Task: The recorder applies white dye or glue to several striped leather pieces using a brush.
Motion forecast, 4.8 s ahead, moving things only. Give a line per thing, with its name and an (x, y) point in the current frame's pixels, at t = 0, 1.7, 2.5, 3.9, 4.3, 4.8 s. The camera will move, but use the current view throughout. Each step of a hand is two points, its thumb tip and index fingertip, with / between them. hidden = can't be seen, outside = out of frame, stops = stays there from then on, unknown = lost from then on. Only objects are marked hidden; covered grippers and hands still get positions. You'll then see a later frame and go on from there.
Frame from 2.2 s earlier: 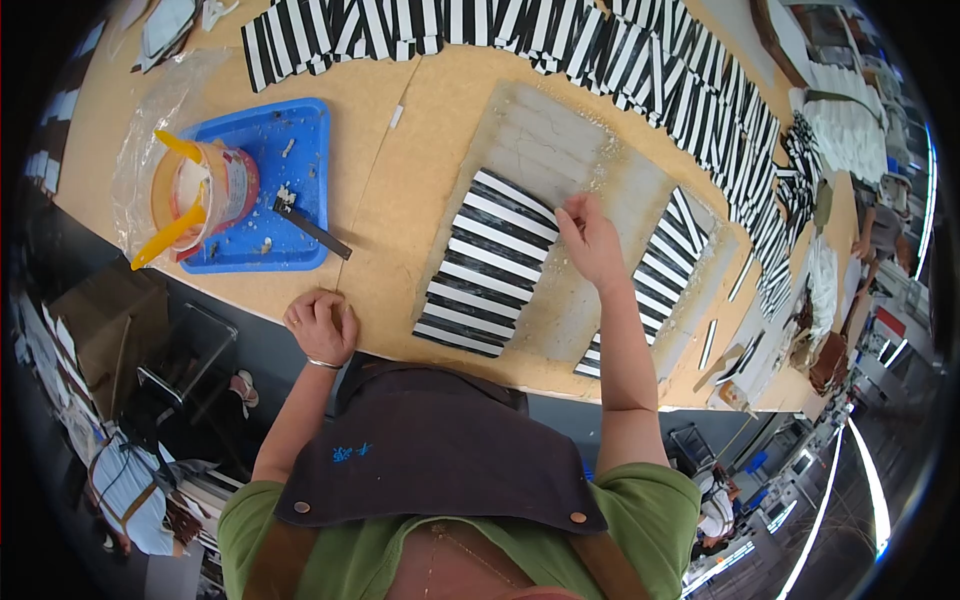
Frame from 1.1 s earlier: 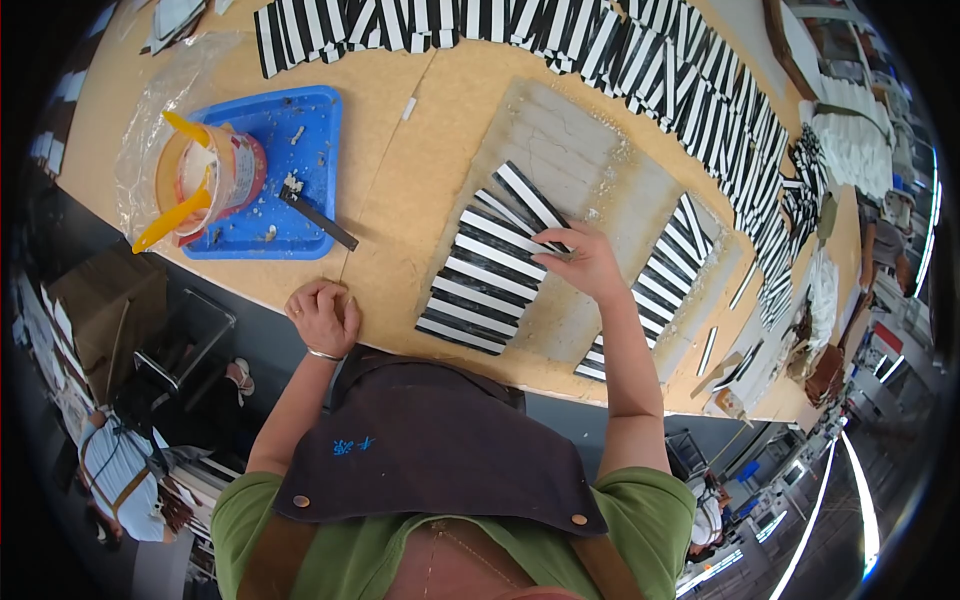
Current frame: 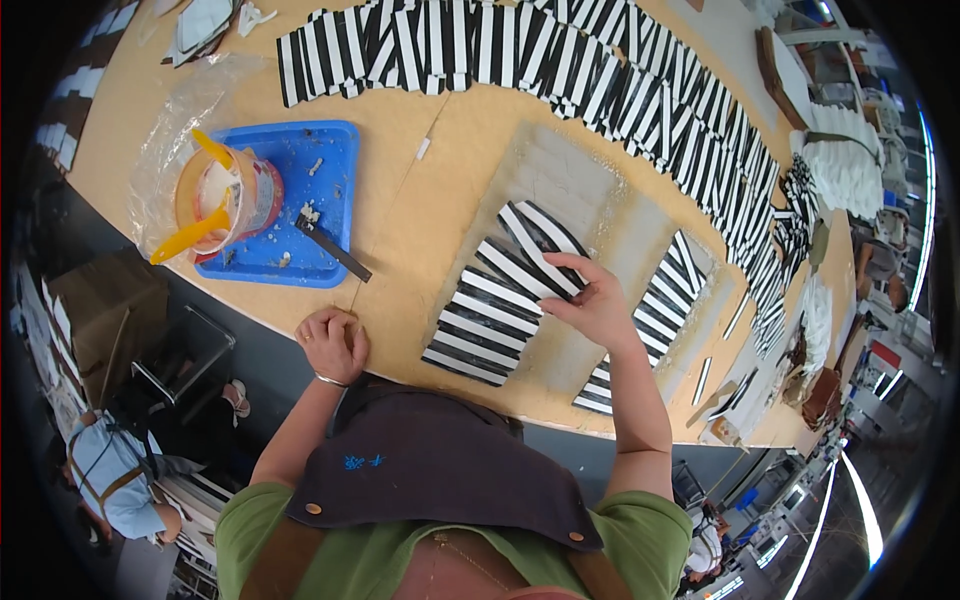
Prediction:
black-and-white leather strip: (499, 295) (499, 295) (504, 313) (496, 309) (481, 159) hidden
right hand: (545, 303)/(547, 260) (548, 305)/(555, 299) (532, 315)/(549, 297) (527, 326)/(539, 311) (534, 177)/(524, 176) (520, 183)/(525, 181)

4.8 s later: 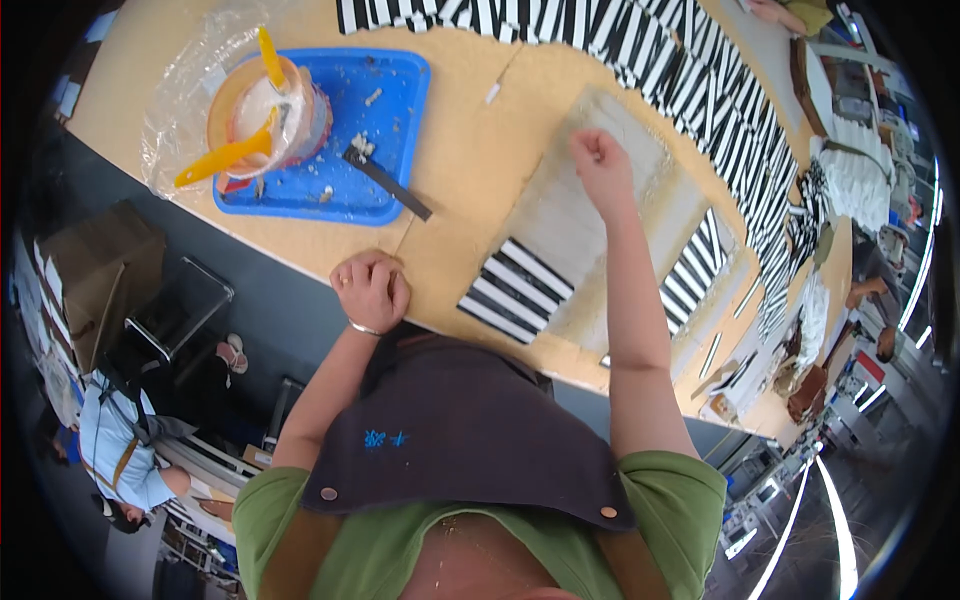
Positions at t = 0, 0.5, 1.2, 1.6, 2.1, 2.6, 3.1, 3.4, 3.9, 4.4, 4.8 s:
bunch of four black-and-white leather strips: (514, 289) (514, 289) (507, 288) (513, 287) (513, 283) (523, 288) (511, 52) outside outside hidden hidden
left hand: (395, 276)/(395, 269) (394, 271)/(392, 262) (393, 269)/(392, 260) (393, 271)/(393, 262) (393, 269)/(393, 259) (400, 273)/(401, 268) (405, 276)/(406, 272) (408, 280)/(409, 276) (410, 279)/(409, 274) (400, 280)/(401, 262) (469, 272)/(456, 262)
right hand: (574, 142)/(576, 141) (570, 281)/(576, 283) (554, 298)/(564, 284) (540, 312)/(554, 279) (525, 328)/(528, 302) (527, 330)/(539, 299) (509, 100)/(537, 44) outside (458, 49)/(476, 33) (674, 281)/(677, 277) (699, 232)/(703, 228)

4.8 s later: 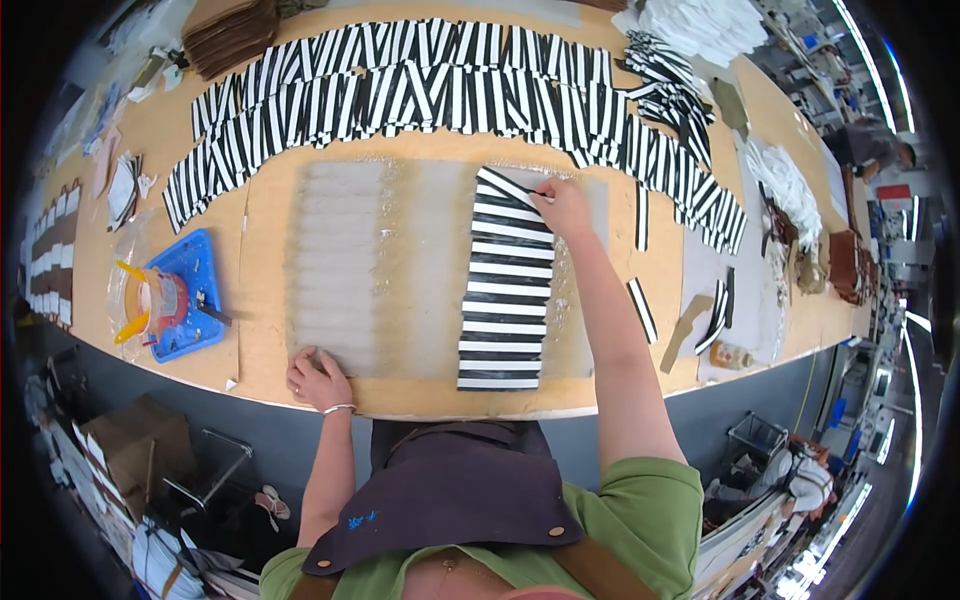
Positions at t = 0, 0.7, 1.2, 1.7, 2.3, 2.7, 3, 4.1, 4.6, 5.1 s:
black-and-white leather strip: (509, 187) (551, 146) (612, 130) hidden hidden hidden hidden hidden hidden hidden
pair of black-and-white leather strips: (510, 220) (510, 220) (510, 220) (513, 202) (514, 202) (539, 176) (620, 94) hidden hidden hidden
black-and-white leather strip: (511, 250) (511, 250) (511, 250) (511, 250) (511, 250) (511, 250) (511, 250) (507, 233) (699, 150) hidden
left hand: (322, 356)/(310, 352) (313, 365)/(300, 363) stops
right hand: (533, 197)/(540, 191) (551, 156)/(559, 150) (606, 156)/(611, 154) (548, 203)/(552, 196) (539, 233)/(537, 218) (556, 212)/(551, 192) (607, 129)/(613, 119) (545, 237)/(549, 227) (693, 182)/(700, 181) (562, 249)/(566, 240)

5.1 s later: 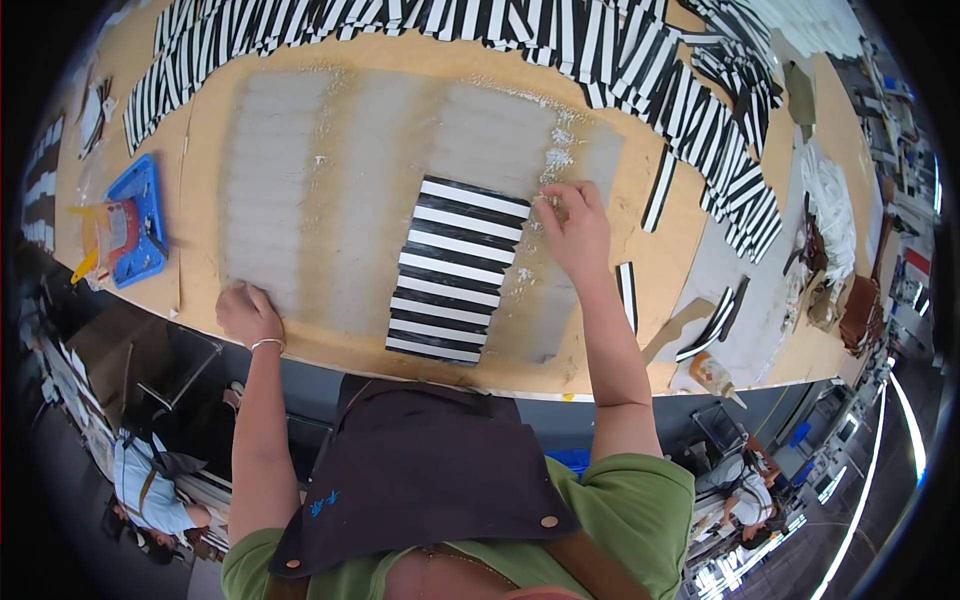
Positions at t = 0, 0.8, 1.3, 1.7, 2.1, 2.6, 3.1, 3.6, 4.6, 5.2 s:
bunch of three black-and-white leather strips: (466, 222) (462, 223) (456, 225) (461, 231) (461, 229) (591, 181) (743, 189) hidden hidden hidden
black-and-white leather strip: (450, 268) (450, 268) (450, 268) (450, 268) (450, 268) (450, 268) (450, 268) (450, 268) (622, 20) hidden
right hand: (545, 204)/(552, 194) (519, 216)/(528, 200) (513, 238)/(502, 227) (499, 264)/(487, 247) (492, 271)/(477, 243) (582, 239)/(592, 200) (736, 205)/(749, 209) (575, 239)/(581, 229) (613, 44)/(615, 44) (493, 285)/(502, 279)

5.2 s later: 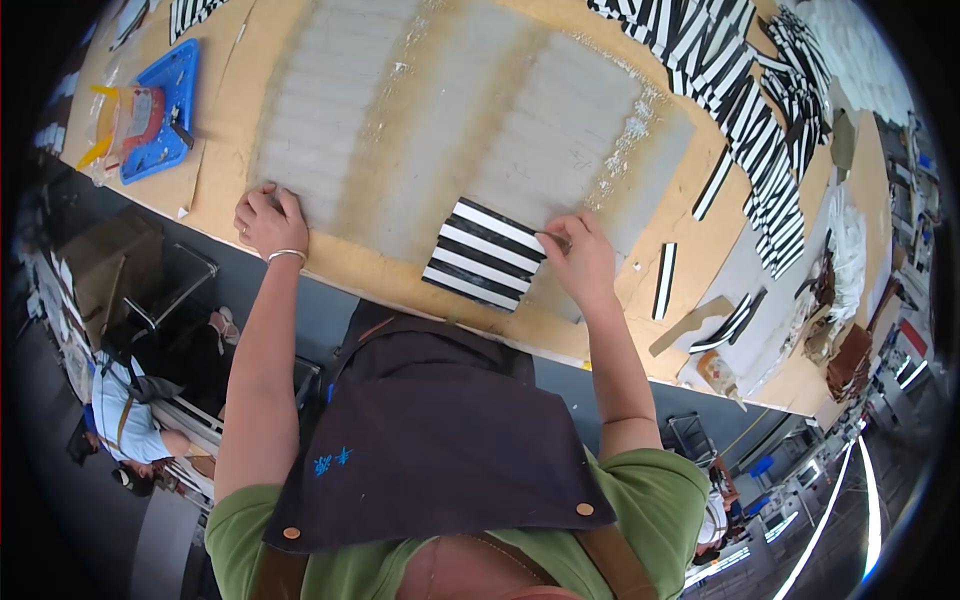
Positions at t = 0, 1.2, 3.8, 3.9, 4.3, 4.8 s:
black-and-white leather strip: hidden hidden (485, 157) (486, 157) (487, 159) outside
right hand: (543, 237)/(553, 233) (533, 267)/(545, 250) (512, 105)/(525, 97) (507, 118)/(521, 109) (508, 123)/(519, 109) outside

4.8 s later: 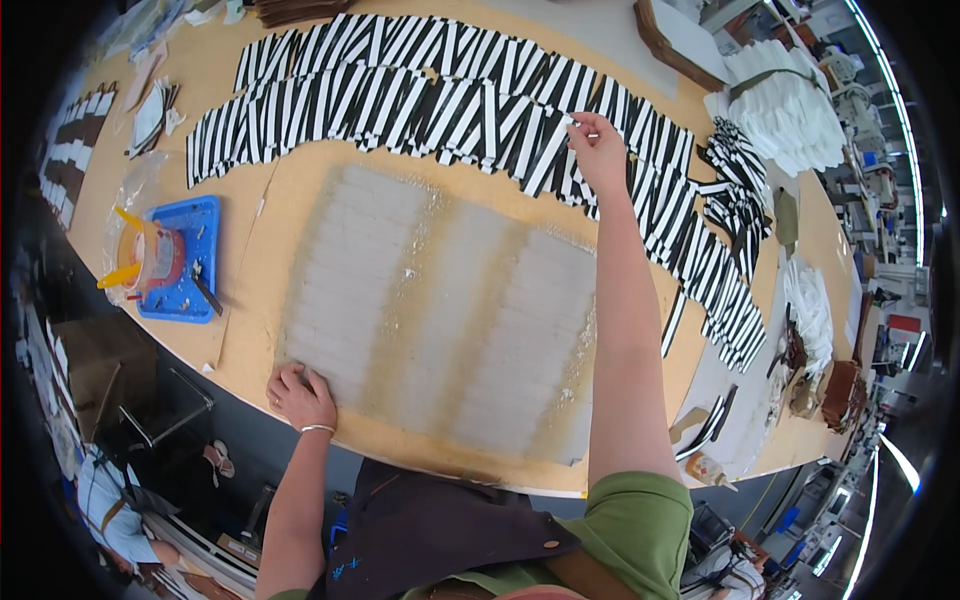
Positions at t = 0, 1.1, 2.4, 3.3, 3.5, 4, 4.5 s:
black-and-white leather strip: (549, 154) (580, 148) hidden hidden hidden hidden hidden
black-and-white leather strip: (643, 410) (643, 410) (671, 400) hidden hidden hidden hidden
small bundle of curved black-and-white leather strips: (708, 424) (708, 424) (708, 424) (708, 424) (712, 428) (718, 418) (643, 404)
left hand: (311, 375)/(298, 369) (303, 374)/(292, 371) (283, 346)/(267, 344) (268, 347)/(254, 343) (277, 345)/(261, 342) (279, 354)/(262, 349) (311, 356)/(295, 349)
right hand: (567, 129)/(573, 118) (573, 162)/(588, 162) (668, 414)/(668, 419) (729, 413)/(735, 413) (715, 425)/(725, 422) (712, 428)/(732, 422) (638, 397)/(667, 371)

